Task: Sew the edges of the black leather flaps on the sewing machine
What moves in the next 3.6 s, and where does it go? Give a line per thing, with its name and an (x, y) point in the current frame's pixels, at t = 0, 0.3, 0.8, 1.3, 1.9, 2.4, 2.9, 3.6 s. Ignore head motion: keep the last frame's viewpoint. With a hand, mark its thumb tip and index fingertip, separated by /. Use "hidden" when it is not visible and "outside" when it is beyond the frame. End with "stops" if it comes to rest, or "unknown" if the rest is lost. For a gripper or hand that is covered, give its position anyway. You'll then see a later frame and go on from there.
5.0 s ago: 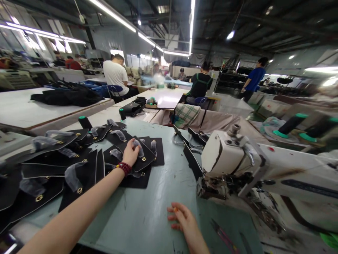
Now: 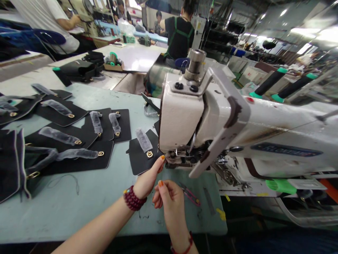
black leather flap with wrapped handle: (144, 152) (143, 154) (141, 159) (139, 164) (142, 165) (141, 171) (139, 168) (137, 175)
right hand: (160, 179)/(155, 191) (161, 180)/(156, 193) (168, 181)/(168, 199) (171, 169)/(165, 178) (161, 163)/(159, 178) (165, 165)/(162, 178) (165, 164)/(162, 177) (168, 164)/(164, 176)

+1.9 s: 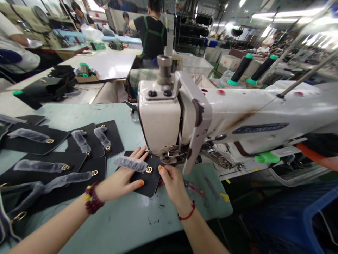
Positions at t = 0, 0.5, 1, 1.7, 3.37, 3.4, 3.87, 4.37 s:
black leather flap with wrapped handle: (140, 173) (140, 179) (137, 177) (137, 185) stops
black leather flap with wrapped handle: hidden hidden hidden hidden hidden hidden (87, 141) (136, 100)
pink thread snips: (194, 188) (194, 188) (194, 188) (194, 188) (197, 188) (197, 190) (145, 174) (175, 203)
left hand: (144, 180)/(148, 155) (151, 177)/(156, 158) (153, 174)/(159, 158) (156, 177)/(159, 159) unknown
right hand: (159, 166)/(161, 181) (163, 168)/(163, 180) (163, 167)/(163, 179) (165, 165)/(164, 178) (200, 186)/(196, 183) (199, 187)/(195, 184) (148, 160)/(143, 169) (176, 197)/(165, 202)

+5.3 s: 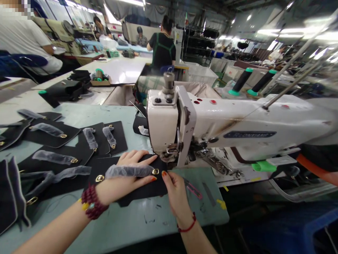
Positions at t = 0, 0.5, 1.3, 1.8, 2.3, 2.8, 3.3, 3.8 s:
black leather flap with wrapped handle: (132, 178) (135, 172) (135, 171) (136, 171) (136, 171) (136, 171) (141, 165) (143, 160)
left hand: (152, 176)/(155, 158) (153, 167)/(153, 158) (154, 169)/(153, 160) unknown
right hand: (164, 172)/(163, 185) (164, 164)/(162, 177) (164, 174)/(160, 187) (164, 172)/(161, 188) (164, 173)/(161, 189) (164, 173)/(162, 190) (165, 165)/(163, 182) (164, 162)/(162, 177)

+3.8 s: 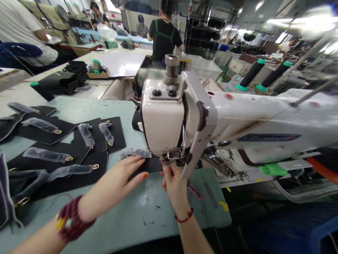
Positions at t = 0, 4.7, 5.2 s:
black leather flap with wrapped handle: (142, 159) (155, 211) (157, 207)
right hand: (165, 162)/(162, 178) (162, 168)/(162, 181) (165, 174)/(174, 184)

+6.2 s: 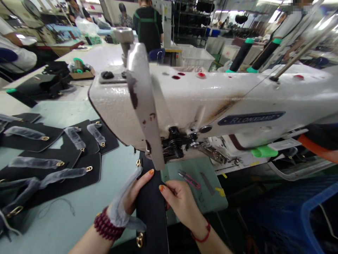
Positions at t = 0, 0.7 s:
right hand: (160, 184)/(167, 201) (160, 174)/(167, 190)

